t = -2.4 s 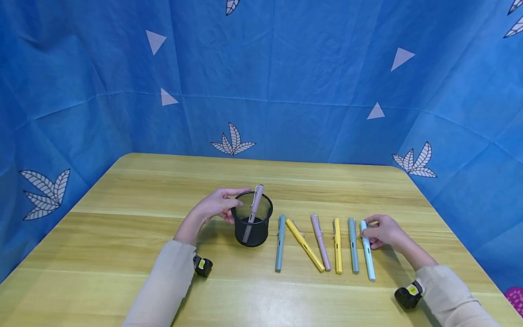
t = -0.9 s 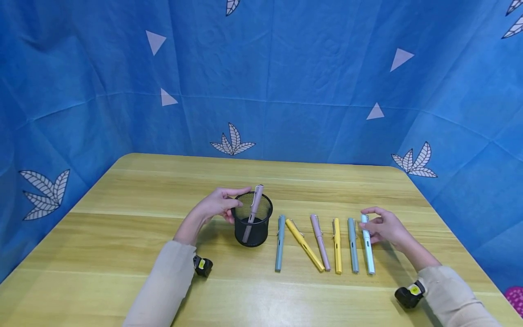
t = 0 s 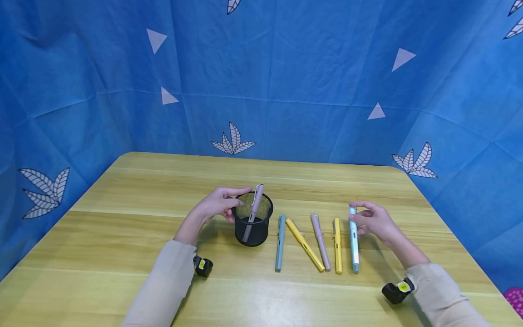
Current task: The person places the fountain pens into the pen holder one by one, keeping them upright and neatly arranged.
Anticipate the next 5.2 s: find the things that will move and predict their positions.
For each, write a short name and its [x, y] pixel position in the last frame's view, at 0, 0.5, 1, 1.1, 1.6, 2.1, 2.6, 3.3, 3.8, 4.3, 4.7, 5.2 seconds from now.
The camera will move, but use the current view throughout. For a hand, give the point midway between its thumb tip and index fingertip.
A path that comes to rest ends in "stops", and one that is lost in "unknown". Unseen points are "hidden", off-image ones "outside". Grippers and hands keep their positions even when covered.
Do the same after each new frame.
light blue fountain pen: [354, 236] [345, 232] [338, 225] [336, 225] [329, 220] [322, 215] [316, 208] [307, 199] [301, 192] [291, 193] [286, 194] [278, 193]
right hand: [351, 210] [343, 206] [338, 200] [337, 199] [331, 196] [325, 191] [321, 183] [316, 177] [313, 174] [304, 175] [299, 176] [292, 176]

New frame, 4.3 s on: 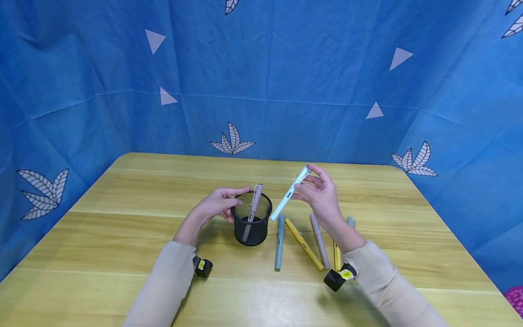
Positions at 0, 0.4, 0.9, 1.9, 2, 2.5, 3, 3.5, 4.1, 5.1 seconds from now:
light blue fountain pen: [290, 193] [285, 193] [277, 192] [266, 198] [266, 198] [260, 203] [258, 209] [251, 211] stops
right hand: [303, 175] [298, 176] [291, 175] [276, 182] [275, 182] [270, 186] [266, 189] [263, 194] stops

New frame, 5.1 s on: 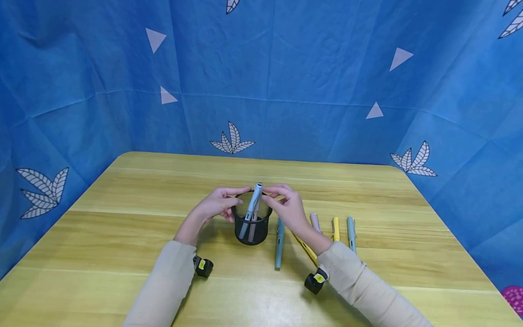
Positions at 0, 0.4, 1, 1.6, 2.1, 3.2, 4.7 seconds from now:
right hand: [265, 193] [272, 195] [283, 197] [291, 201] [299, 206] [311, 211] [332, 214]

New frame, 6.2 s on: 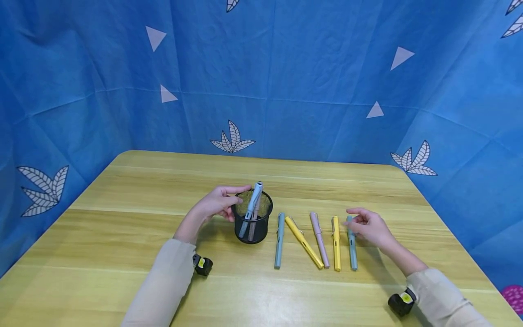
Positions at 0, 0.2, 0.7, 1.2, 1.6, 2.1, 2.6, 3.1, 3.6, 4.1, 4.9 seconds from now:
grey-green fountain pen: [352, 243] [352, 243] [353, 244] [353, 243] [353, 244] [355, 244] [358, 238] [358, 231] [349, 226] [342, 221] [330, 212]
right hand: [346, 216] [348, 217] [349, 222] [346, 221] [345, 221] [345, 224] [349, 219] [348, 211] [341, 204] [335, 200] [325, 192]

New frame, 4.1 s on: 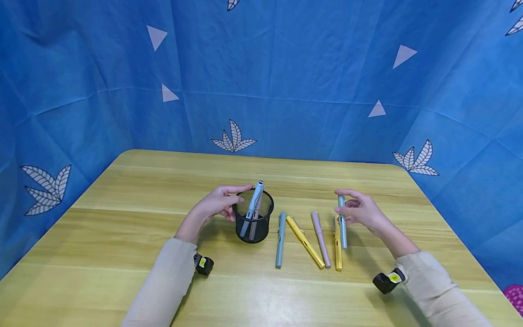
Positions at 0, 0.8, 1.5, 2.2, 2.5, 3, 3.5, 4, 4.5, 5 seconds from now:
grey-green fountain pen: [342, 222] [330, 214] [316, 203] [301, 196] [294, 194] [285, 191] [277, 190] [272, 191] [267, 196] [263, 201]
right hand: [336, 200] [326, 191] [319, 183] [308, 178] [303, 175] [295, 173] [289, 173] [281, 174] [274, 180] [268, 187]

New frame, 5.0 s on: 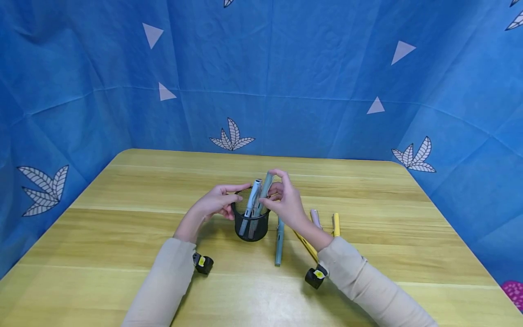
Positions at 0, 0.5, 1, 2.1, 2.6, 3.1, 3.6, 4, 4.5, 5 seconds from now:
right hand: [266, 185] [264, 189] [265, 188] [272, 189] [282, 193] [289, 196] [296, 198] [300, 198] [308, 199] [316, 200]

